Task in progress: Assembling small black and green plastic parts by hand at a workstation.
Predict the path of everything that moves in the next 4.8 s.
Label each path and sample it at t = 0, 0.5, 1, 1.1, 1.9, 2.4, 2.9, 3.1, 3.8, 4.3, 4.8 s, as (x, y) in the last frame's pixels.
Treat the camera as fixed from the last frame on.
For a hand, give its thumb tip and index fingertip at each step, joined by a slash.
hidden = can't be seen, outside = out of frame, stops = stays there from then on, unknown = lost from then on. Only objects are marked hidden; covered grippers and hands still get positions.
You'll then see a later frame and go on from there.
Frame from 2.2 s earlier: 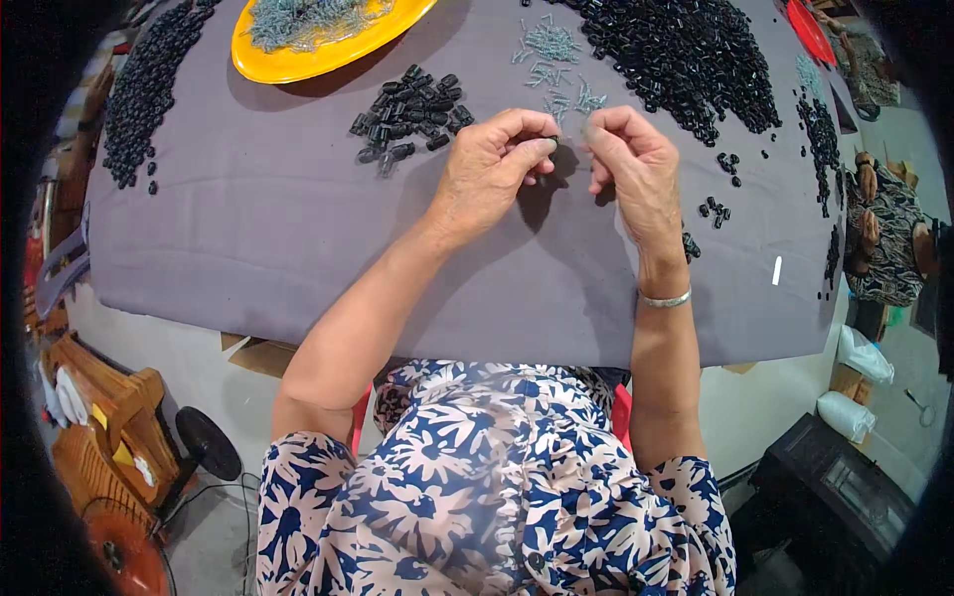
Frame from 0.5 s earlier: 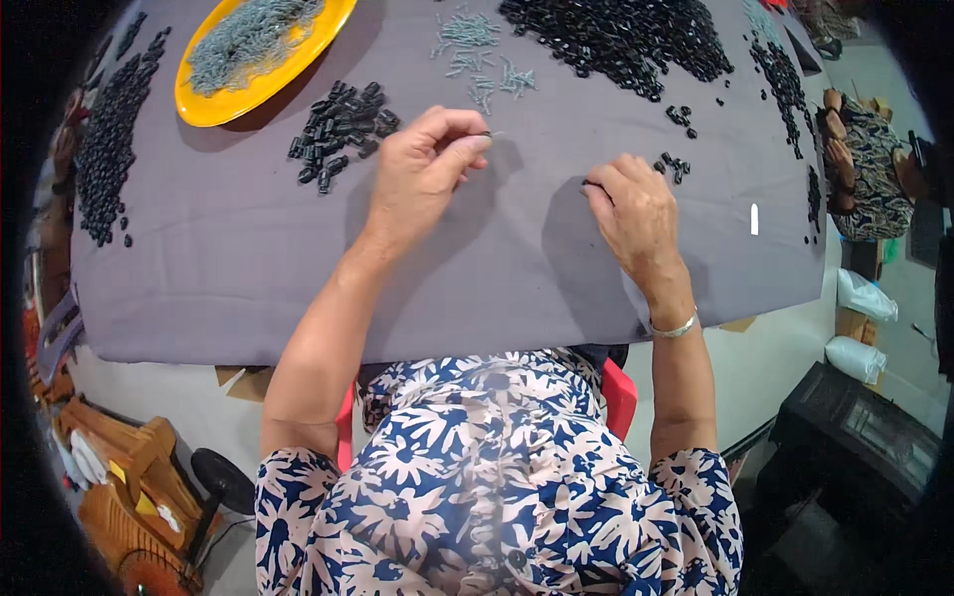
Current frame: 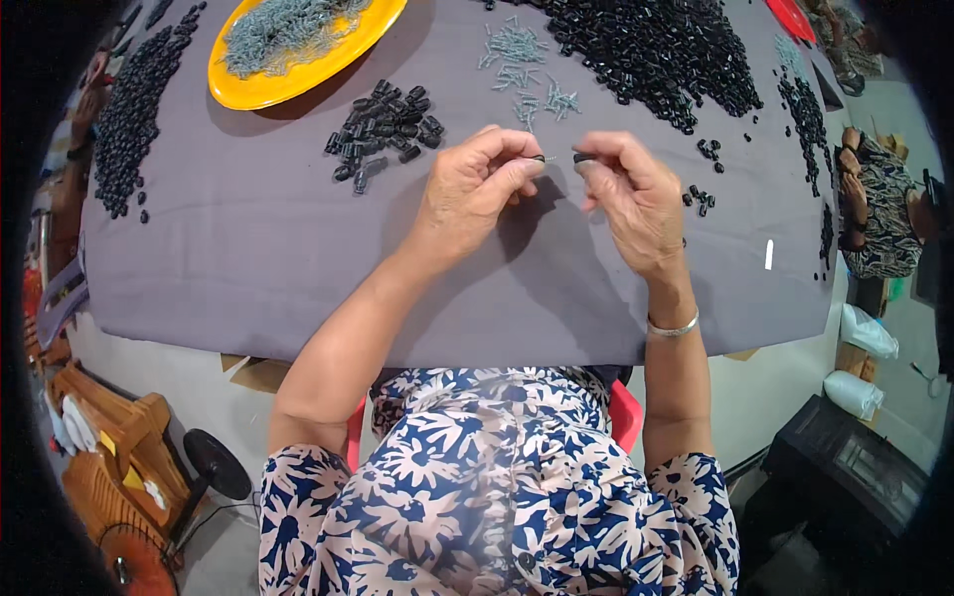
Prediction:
black plastic cap: (583, 156) (563, 154) (551, 160) (548, 162) hidden hidden hidden hidden hidden hidden hidden
left hand: (532, 164)/(538, 161) (531, 165)/(534, 157) (539, 171)/(540, 161) (537, 167)/(538, 158) (527, 200)/(554, 164) (522, 204)/(549, 151) (517, 198)/(545, 157) (471, 178)/(474, 165) (508, 174)/(513, 154) (511, 174)/(514, 159) (507, 162)/(509, 149)
right hand: (585, 166)/(580, 154) (572, 157)/(562, 145) (562, 164)/(552, 153) (560, 166)/(549, 157) (546, 196)/(562, 199) (533, 205)/(552, 199) (530, 198)/(541, 199) (581, 180)/(581, 191) (618, 104)/(626, 94) (621, 103)/(620, 93) (629, 117)/(631, 111)

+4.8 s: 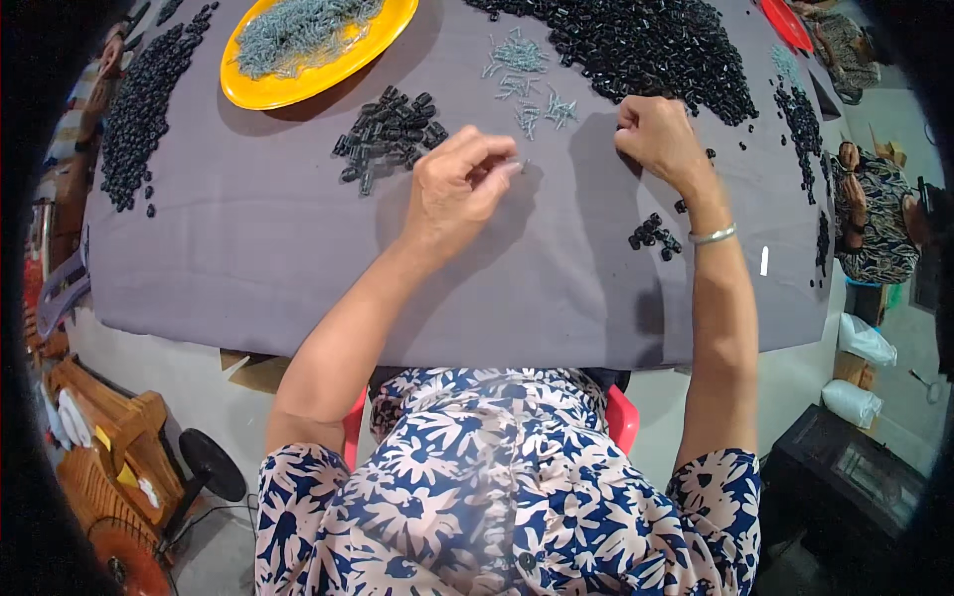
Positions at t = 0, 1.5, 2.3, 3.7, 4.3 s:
small black plastic plug: (622, 127) (519, 154) (524, 160) (493, 160) (496, 162)
thin green plastic pin: hidden (543, 157) (534, 161) (498, 155) (502, 158)
left hand: (510, 169)/(512, 156) (516, 160)/(520, 151) (521, 168)/(523, 160) (492, 163)/(494, 154) (498, 168)/(498, 161)
right hand: (628, 127)/(631, 122) (543, 152)/(538, 146) (547, 147)/(542, 145) (716, 256)/(716, 252) (664, 188)/(667, 179)

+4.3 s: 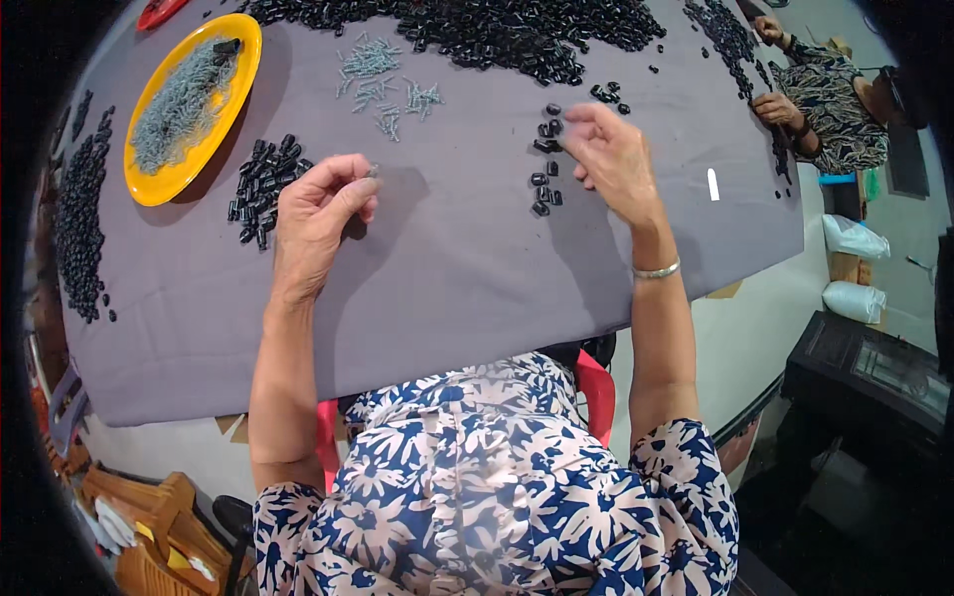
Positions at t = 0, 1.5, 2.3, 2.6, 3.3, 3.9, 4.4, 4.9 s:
small black plastic plug: (370, 176) (390, 168) (396, 165) (394, 166) hidden hidden hidden hidden
thin green plastic pin: (374, 170) (397, 164) (404, 161) (399, 163) hidden hidden hidden hidden
black plastic cap: hidden (472, 147) (407, 156) (396, 161) (413, 182) hidden hidden hidden
left hand: (372, 181)/(373, 173) (392, 177)/(394, 169) (392, 176)/(398, 160) (388, 174)/(397, 160) (410, 192)/(395, 137) (400, 197)/(398, 141) (401, 199)/(393, 136) (388, 211)/(395, 140)
right hand: (566, 138)/(569, 127) (487, 151)/(475, 143) (421, 145)/(406, 141) (417, 154)/(399, 146) (424, 166)/(419, 166) (410, 191)/(418, 189) (402, 191)/(408, 184) (404, 202)/(399, 197)

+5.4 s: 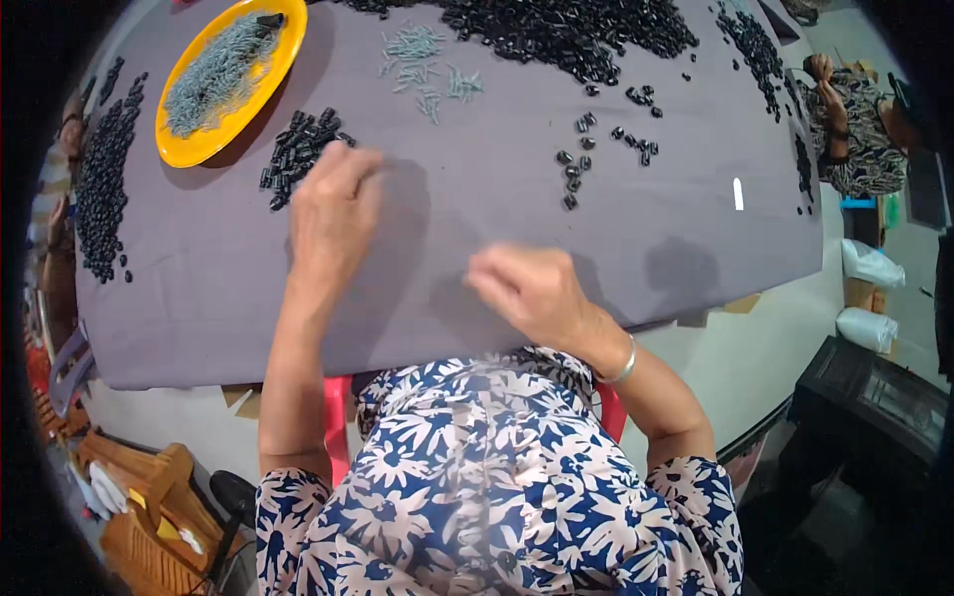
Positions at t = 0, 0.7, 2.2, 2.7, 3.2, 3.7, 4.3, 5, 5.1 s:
handful of black plastic caps: hidden hidden (544, 83) (585, 168) (586, 164) (586, 164) (586, 164) hidden hidden
small black plastic plug: hidden hidden hidden hidden hidden (571, 121) (567, 120) (491, 147) (477, 153)
left hand: (378, 181)/(383, 168) (461, 161)/(469, 143) (451, 156)/(452, 146) (452, 156)/(453, 146) (460, 158)/(459, 143) (463, 159)/(463, 143) (469, 158)/(468, 145) (477, 163)/(477, 142) (469, 155)/(472, 137)
right hand: (476, 277)/(479, 267) (660, 169)/(664, 155) (553, 96)/(551, 76) (572, 240)/(572, 185) (623, 118)/(621, 113) (578, 123)/(579, 114) (576, 118)/(581, 111) (487, 147)/(475, 141) (484, 146)/(472, 141)

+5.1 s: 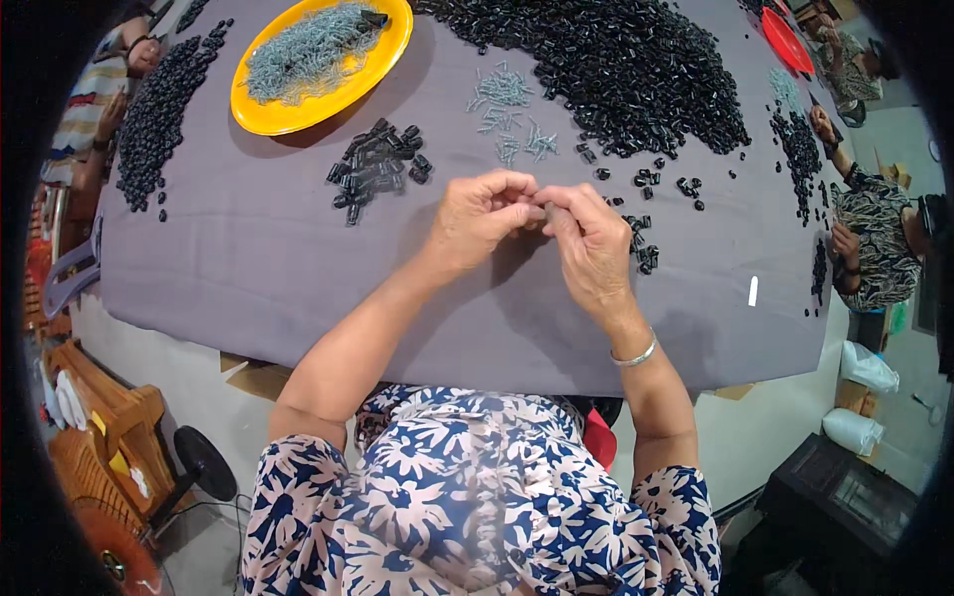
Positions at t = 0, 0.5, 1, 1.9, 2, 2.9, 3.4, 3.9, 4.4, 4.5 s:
small black plastic plug: (543, 209) (520, 175) (524, 177) (530, 186) (531, 185) (517, 181) (509, 183) (507, 173) (516, 178) (518, 180)
thin green plastic pin: hidden (542, 152) (555, 156) (530, 176) (533, 176) (520, 177) (515, 174) (510, 170) (524, 176) (526, 178)
left hand: (535, 208)/(540, 192) (519, 182)/(523, 175) (524, 185)/(523, 177) (531, 192)/(529, 188) (530, 192)/(529, 188) (514, 188)/(525, 177) (508, 190)/(516, 179) (506, 179)/(508, 174) (512, 183)/(516, 176) (514, 185)/(516, 179)
right hand: (551, 205)/(542, 197) (554, 148)/(562, 147) (558, 156)/(560, 161) (539, 176)/(536, 168) (544, 176)/(540, 170) (536, 176)/(532, 171) (528, 173)/(526, 168) (598, 146)/(597, 131) (613, 172)/(612, 162) (604, 171)/(603, 162)

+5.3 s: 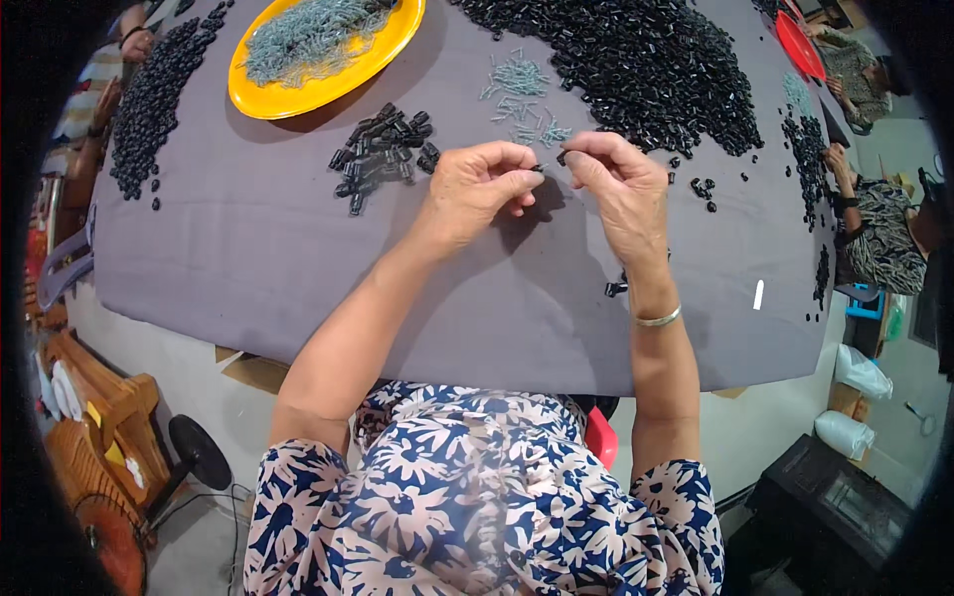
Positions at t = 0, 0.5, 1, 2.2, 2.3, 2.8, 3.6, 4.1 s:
small black plastic plug: (537, 168) (537, 170) (538, 174) (536, 173) (536, 171) (540, 176) (542, 179) (544, 186)
black plastic cap: (563, 156) (553, 161) (556, 163) (568, 205) (568, 205) (557, 195) (566, 177) (554, 184)
left hand: (534, 176)/(537, 168) (537, 180)/(537, 173) (538, 184)/(539, 174) (538, 180)/(537, 178) (537, 179)/(537, 176) (539, 183)/(539, 177) (541, 191)/(542, 182) (544, 194)/(546, 183)
right hand: (569, 159)/(564, 149) (562, 163)/(561, 153) (566, 161)/(561, 151) (593, 188)/(591, 181) (589, 204)/(591, 196) (573, 195)/(573, 186) (575, 181)/(573, 171) (571, 189)/(565, 176)

